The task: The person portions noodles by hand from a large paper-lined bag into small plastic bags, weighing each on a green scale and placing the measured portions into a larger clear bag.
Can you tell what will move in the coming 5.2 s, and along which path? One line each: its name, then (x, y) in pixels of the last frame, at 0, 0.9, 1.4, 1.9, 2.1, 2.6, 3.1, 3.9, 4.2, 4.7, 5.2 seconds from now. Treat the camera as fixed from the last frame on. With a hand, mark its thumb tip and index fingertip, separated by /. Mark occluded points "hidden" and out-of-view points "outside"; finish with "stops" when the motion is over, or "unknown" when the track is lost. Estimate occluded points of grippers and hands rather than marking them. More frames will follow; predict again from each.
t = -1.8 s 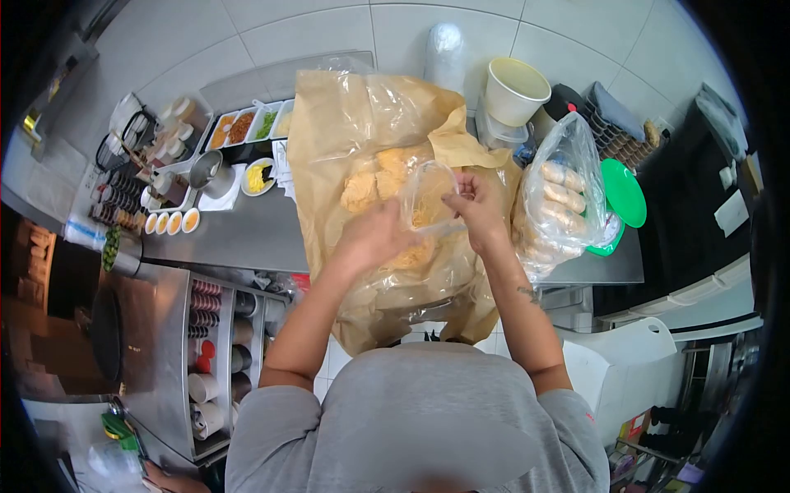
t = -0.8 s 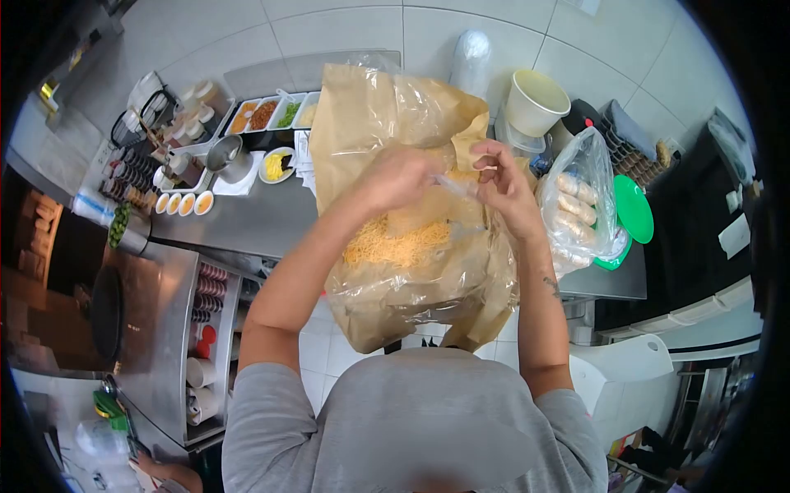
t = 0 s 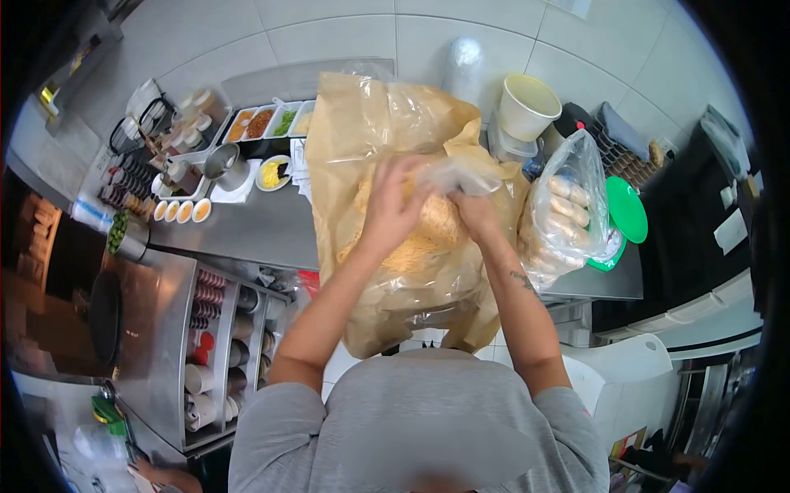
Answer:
small clear plastic noodle bag: (447, 201) (409, 202) (427, 206) (452, 209) (470, 212) (553, 173) (585, 186) (579, 195) (581, 195) (564, 194) (566, 201)
left hand: (428, 190)/(421, 173) (399, 189)/(395, 192) (415, 185)/(422, 187) (447, 189)/(454, 184) (459, 185)/(450, 166) (544, 204)/(546, 159) (576, 184)/(577, 181) (563, 192)/(565, 188) (574, 197)/(576, 188) (561, 235)/(567, 202) (557, 167)/(553, 163)
right hand: (447, 187)/(445, 176) (408, 199)/(415, 178) (434, 192)/(419, 188) (472, 198)/(455, 183) (488, 202)/(473, 186) (567, 168)/(578, 157) (601, 151)/(597, 149) (603, 146)/(600, 144) (609, 169)/(607, 159) (572, 185)/(567, 179) (557, 193)/(559, 175)

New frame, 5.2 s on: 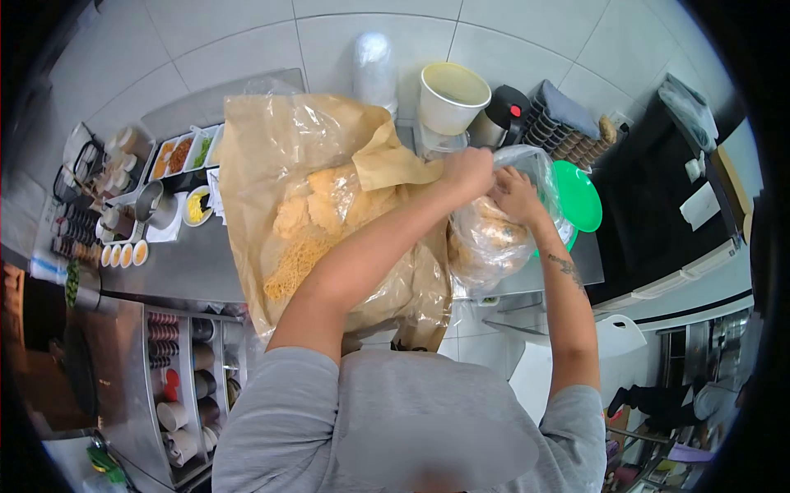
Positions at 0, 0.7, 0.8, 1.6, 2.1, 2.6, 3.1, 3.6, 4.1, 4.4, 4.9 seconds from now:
small clear plastic noodle bag: hidden hidden hidden hidden hidden (375, 62) (344, 41) (358, 220) (335, 239) (306, 236) (322, 215)
large clear bag of noodle portions: (499, 222) (508, 210) (508, 209) (502, 216) (492, 213) (492, 216) stops
bunch of yellow noodles: (293, 267) (293, 267) (293, 267) (293, 267) (293, 267) (293, 267) (293, 267) (293, 267) (288, 255) (291, 256) (327, 225)
left hand: (485, 163)/(480, 159) (523, 204)/(537, 192) (508, 220)/(523, 214) (497, 198)/(513, 195) (368, 47)/(378, 26) (376, 38)/(380, 28) outside (304, 245)/(286, 222) (278, 247)/(281, 224) (279, 249)/(289, 229) (330, 235)/(333, 229)
right hand: (490, 189)/(492, 168) (510, 250)/(508, 212) (501, 270)/(500, 233) (524, 235)/(516, 223) (478, 273)/(471, 241) (473, 261)/(468, 236) (429, 159)/(459, 113) (420, 209)/(410, 185) (366, 222)/(358, 207) (304, 213)/(298, 199) (334, 232)/(325, 216)

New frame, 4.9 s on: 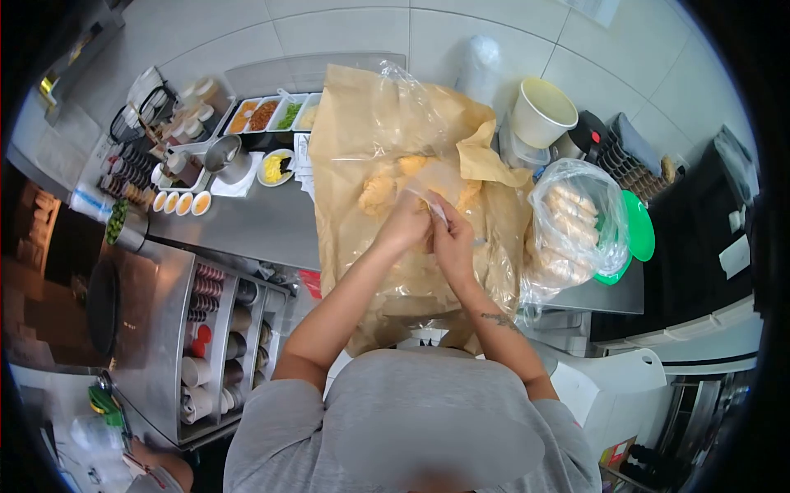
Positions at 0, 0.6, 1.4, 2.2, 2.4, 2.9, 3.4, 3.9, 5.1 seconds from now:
small clear plastic noodle bag: (432, 195) (490, 170) (483, 196) (483, 196) (483, 196) (469, 197) (460, 202) (474, 218) (480, 221)
bunch of yellow noodles: (427, 206) (489, 172) (485, 196) (485, 196) (485, 196) (470, 197) (460, 206) hidden (465, 232)
bundle of long yellow noodles: (377, 194) (377, 194) (401, 209) (398, 205) (380, 191) (380, 218) (384, 206) (404, 238) (404, 238)
left hand: (430, 216)/(431, 211) (376, 192)/(371, 187) (376, 193)/(378, 194) (383, 150)/(379, 151) (365, 43)/(361, 60) (387, 146)/(375, 139) (377, 153)/(376, 136) (463, 210)/(466, 197) (382, 140)/(388, 140)
right hand: (433, 214)/(427, 198) (512, 147)/(508, 143) (400, 206)/(403, 199) (431, 209)/(425, 185) (416, 204)/(413, 163) (482, 196)/(497, 181) (480, 170)/(474, 172) (472, 177)/(463, 182) (487, 195)/(483, 196)

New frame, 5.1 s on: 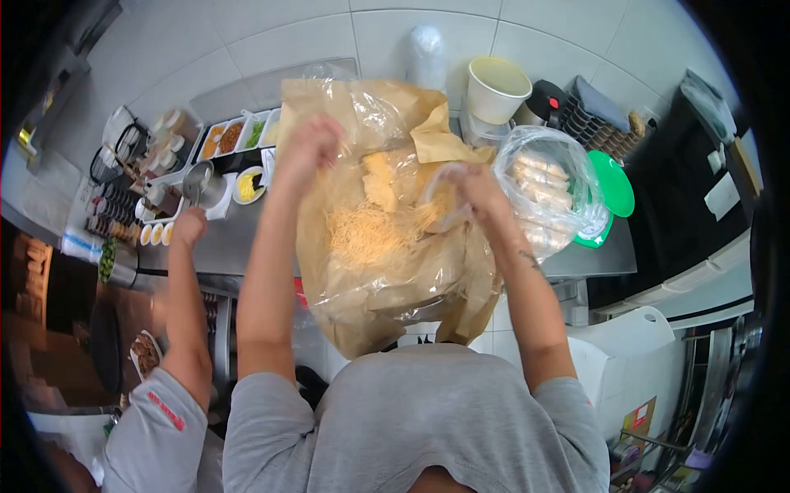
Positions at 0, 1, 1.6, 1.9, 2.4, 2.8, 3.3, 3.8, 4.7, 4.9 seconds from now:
small clear plastic noodle bag: (442, 201) (618, 172) (616, 176) (620, 170) (495, 144) (432, 197) (444, 203) (433, 215) (431, 223) (432, 222)
bunch of yellow noodles: (428, 214) (617, 182) (614, 181) (617, 178) (465, 169) (451, 192) (437, 215) (425, 234) stops
few yellow noodle strands: hidden hidden hidden hidden hidden hidden (434, 175) (443, 136) (426, 103) (359, 71)
right hand: (447, 176)/(444, 178) (634, 146)/(628, 148) (625, 159)/(635, 160) (645, 139)/(641, 139) (543, 90)/(535, 91) (427, 190)/(427, 185) (452, 164)/(452, 161) (429, 212)/(426, 187) (423, 208)/(420, 202) (436, 210)/(441, 208)

